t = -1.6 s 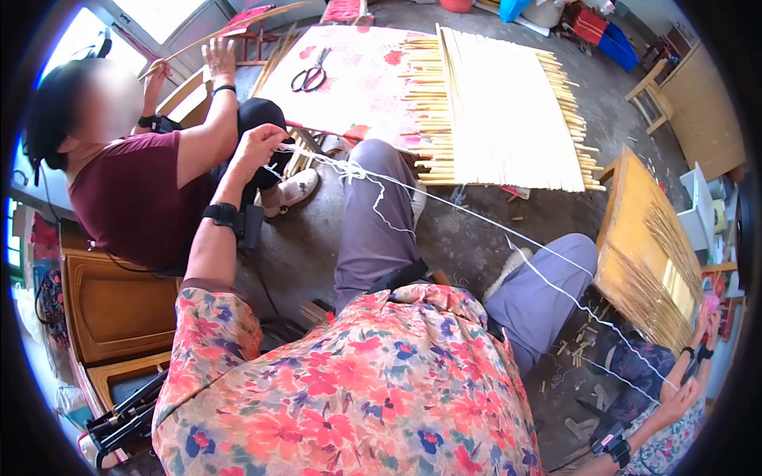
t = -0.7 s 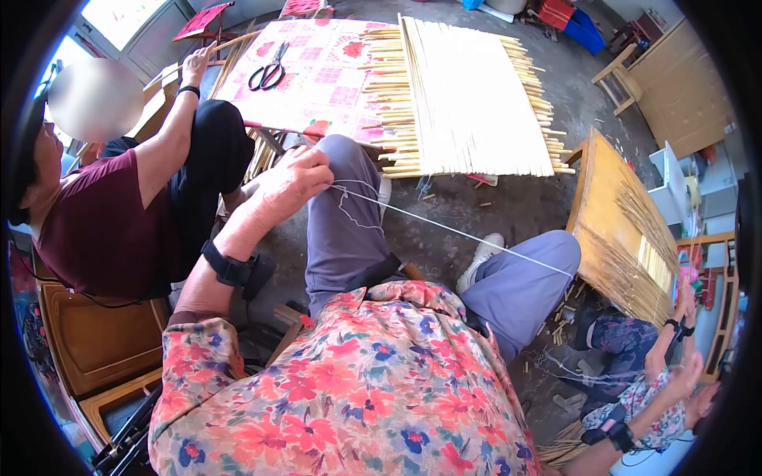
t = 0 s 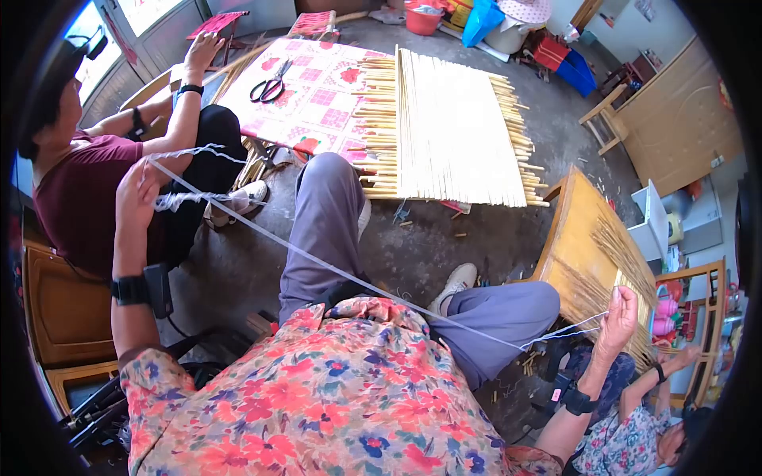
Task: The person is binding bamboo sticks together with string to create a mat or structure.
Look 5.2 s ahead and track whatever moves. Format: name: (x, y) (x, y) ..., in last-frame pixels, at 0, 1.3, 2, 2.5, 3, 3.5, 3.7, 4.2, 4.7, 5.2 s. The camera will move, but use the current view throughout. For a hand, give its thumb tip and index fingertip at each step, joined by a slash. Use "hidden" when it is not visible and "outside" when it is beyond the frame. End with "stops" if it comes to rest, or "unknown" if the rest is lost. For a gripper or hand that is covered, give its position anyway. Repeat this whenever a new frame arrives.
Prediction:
tangled bundle of white string: (174, 201) (299, 266) (258, 217) (229, 178) (266, 217) (296, 246) (305, 253) (306, 244) (297, 245) (218, 179)
long strand of white string: (560, 332) (579, 340) (570, 333) (593, 340) (553, 318) (545, 312) (548, 322) (557, 306) (601, 329) (590, 309)
left hand: (139, 169)/(142, 172) (386, 304)/(389, 295) (429, 333)/(427, 333) (183, 123)/(187, 128) (353, 255)/(360, 246) (361, 299)/(367, 297) (349, 255)/(348, 257) (349, 287)/(350, 279) (296, 214)/(290, 223) (157, 121)/(163, 123)
right hand: (617, 290)/(616, 287) (690, 286)/(692, 282) (687, 310)/(689, 304) (696, 297)/(698, 291) (688, 279)/(689, 273) (673, 287)/(676, 280) (673, 288)/(674, 281) (667, 269)/(669, 264) (669, 278)/(665, 278) (705, 273)/(703, 271)

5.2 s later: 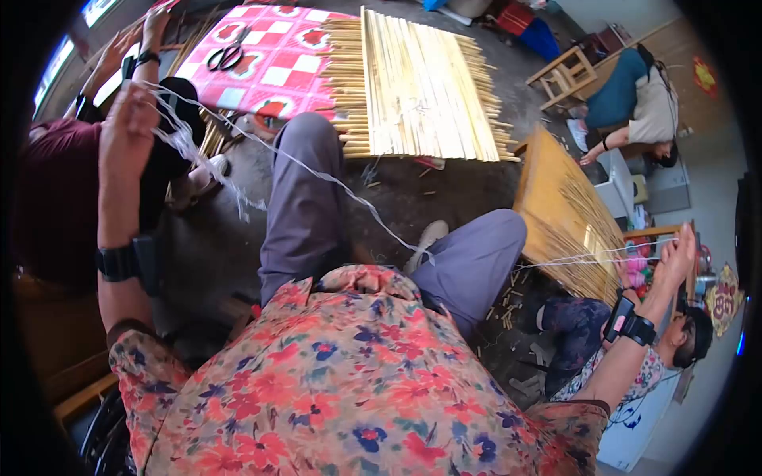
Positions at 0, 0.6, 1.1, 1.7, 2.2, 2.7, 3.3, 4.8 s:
tangled bundle of white string: (185, 143) (182, 149) (263, 128) stops
long strand of white string: (577, 258) (593, 230) (565, 221) (545, 203) (555, 212) (567, 215) (567, 198) (576, 236)
short scrap of white thread: hidden hidden hidden (405, 152) (417, 122) (327, 84) hidden hidden
left hand: (114, 87)/(121, 88) (204, 110)/(199, 116) (252, 161)/(249, 160) (391, 148)/(390, 147) (392, 50)/(391, 56) outside (276, 60)/(285, 54) (526, 137)/(523, 145)
right hand: (687, 229)/(684, 228) (662, 183)/(660, 180) (602, 181)/(603, 178) (578, 181)/(578, 180) (595, 189)/(594, 188) (601, 184)/(599, 183) (581, 165)/(581, 166) (676, 224)/(678, 217)

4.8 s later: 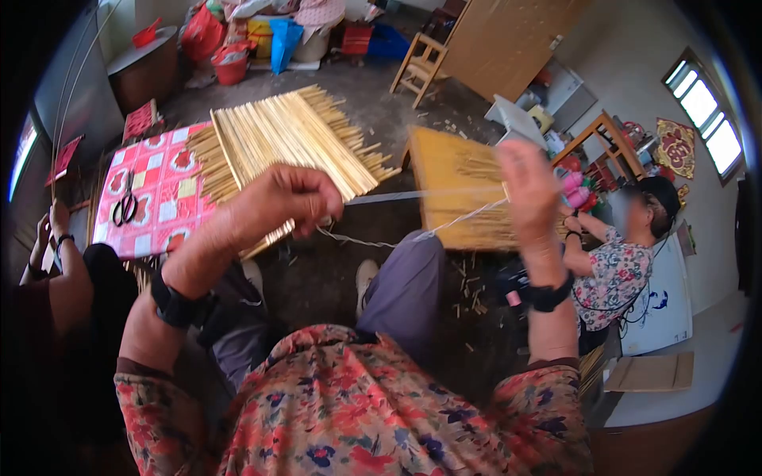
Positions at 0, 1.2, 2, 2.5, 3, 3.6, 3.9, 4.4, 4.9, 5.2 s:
long strand of white string: (423, 234) (298, 228) (315, 221) (298, 228) (279, 218) (246, 201) (287, 214) (300, 224) (310, 200) (300, 208)
metal sewing needle: hidden hidden (295, 159) (292, 168) hidden hidden hidden hidden (328, 167) (324, 166)
left hand: (325, 187)/(327, 194) (260, 162)/(269, 182) (277, 194)/(283, 188) (292, 175)/(287, 158) (196, 237)/(210, 243) (109, 271)/(123, 280) (271, 158)/(277, 153) (304, 130)/(311, 131) (313, 145)/(318, 141) (306, 140)/(312, 137)
right hand: (546, 144)/(545, 135) (346, 204)/(334, 209) (313, 154)/(308, 140) (314, 157)/(317, 145) (349, 108)/(343, 108) (323, 151)/(314, 133) (310, 142)/(309, 108) (316, 148)/(317, 108) (323, 140)/(307, 121) (307, 136)/(310, 125)

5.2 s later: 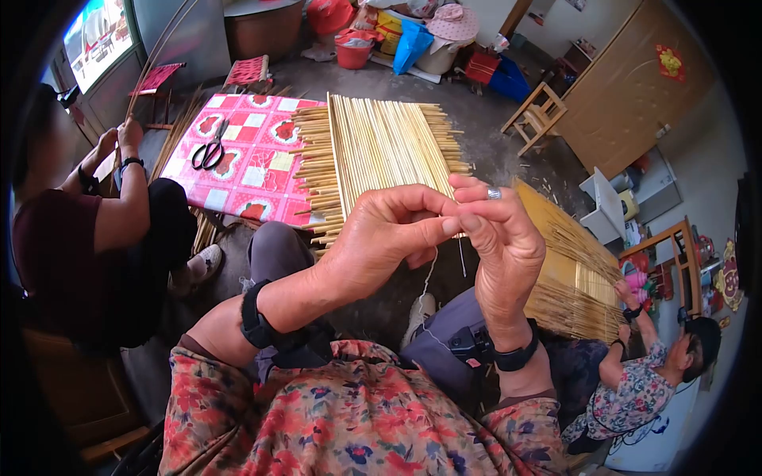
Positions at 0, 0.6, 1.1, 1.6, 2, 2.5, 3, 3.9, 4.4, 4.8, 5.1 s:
long strand of white string: (425, 288) (396, 282) (387, 277) (380, 281) (378, 281) (356, 286) (323, 279) (367, 241) (344, 231) (339, 231) (337, 230)
metal sewing needle: (462, 257) (430, 253) (421, 248) (415, 251) (407, 248) (375, 245) hidden hidden hidden hidden hidden
left hand: (453, 223)/(456, 218) (423, 219)/(428, 218) (414, 214)/(418, 214) (404, 216)/(411, 221) (397, 214)/(403, 213) (353, 210)/(361, 214) (299, 217)/(302, 214) (325, 196)/(324, 194) (317, 194)/(315, 191) stops
right hand: (456, 220)/(463, 209) (434, 215)/(420, 183) (477, 184)/(472, 182) (409, 215)/(409, 204) (484, 177)/(474, 187) (380, 230)/(379, 221) (341, 228)/(344, 223) (338, 206)/(336, 205) (330, 200)/(328, 201) stops

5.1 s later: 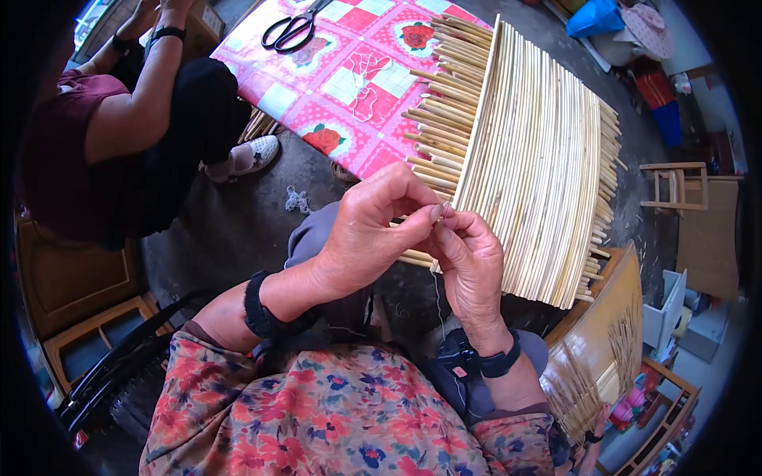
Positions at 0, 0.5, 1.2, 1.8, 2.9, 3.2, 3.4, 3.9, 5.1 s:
long strand of white string: (438, 297) (437, 295) (439, 294) (441, 293) (441, 292) (442, 285) (439, 289) (470, 328) (459, 313)
metal sewing needle: hidden hidden hidden hidden (435, 207) (446, 204) (450, 212) (438, 276) (452, 244)
left hand: (434, 211)/(429, 207) (435, 209)/(428, 206) (432, 206)/(431, 204) (430, 206)/(423, 202) (425, 206)/(427, 203) (432, 210)/(436, 206) (436, 215)/(439, 211) (455, 225)/(456, 228) (453, 229)/(460, 229)
right hand: (445, 227)/(439, 220) (441, 227)/(438, 221) (435, 230)/(434, 219) (437, 229)/(435, 218) (429, 231)/(429, 220) (440, 225)/(437, 217) (436, 231)/(435, 222) (456, 238)/(456, 214) (448, 258)/(441, 246)

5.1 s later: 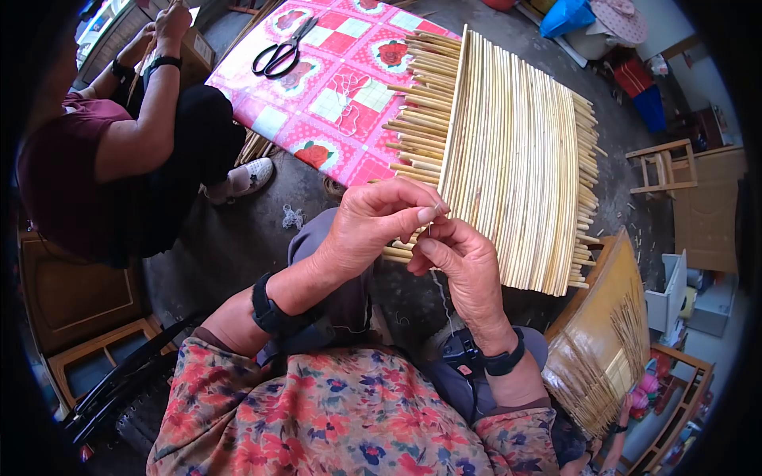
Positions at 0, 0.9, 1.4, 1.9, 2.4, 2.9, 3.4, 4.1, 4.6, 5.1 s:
long strand of white string: (441, 292) (418, 284) (413, 278) (412, 277) (412, 277) (412, 276) (413, 276) (370, 423) outside (422, 475)
metal sewing needle: (429, 230) (427, 222) (424, 221) (423, 221) (423, 221) (421, 221) (422, 219) (471, 209) (473, 307) (463, 420)
left hand: (426, 214)/(432, 214) (418, 205)/(415, 206) (419, 205)/(413, 207) (418, 205)/(414, 209) (417, 206)/(412, 209) (416, 203)/(411, 208) (418, 201)/(417, 204) outside unknown
right hand: (425, 242)/(419, 234) (438, 226)/(435, 220) (435, 223)/(431, 217) (432, 225)/(427, 220) (431, 226)/(428, 219) (431, 226)/(427, 219) (430, 226)/(428, 221) (485, 221)/(483, 213) unknown

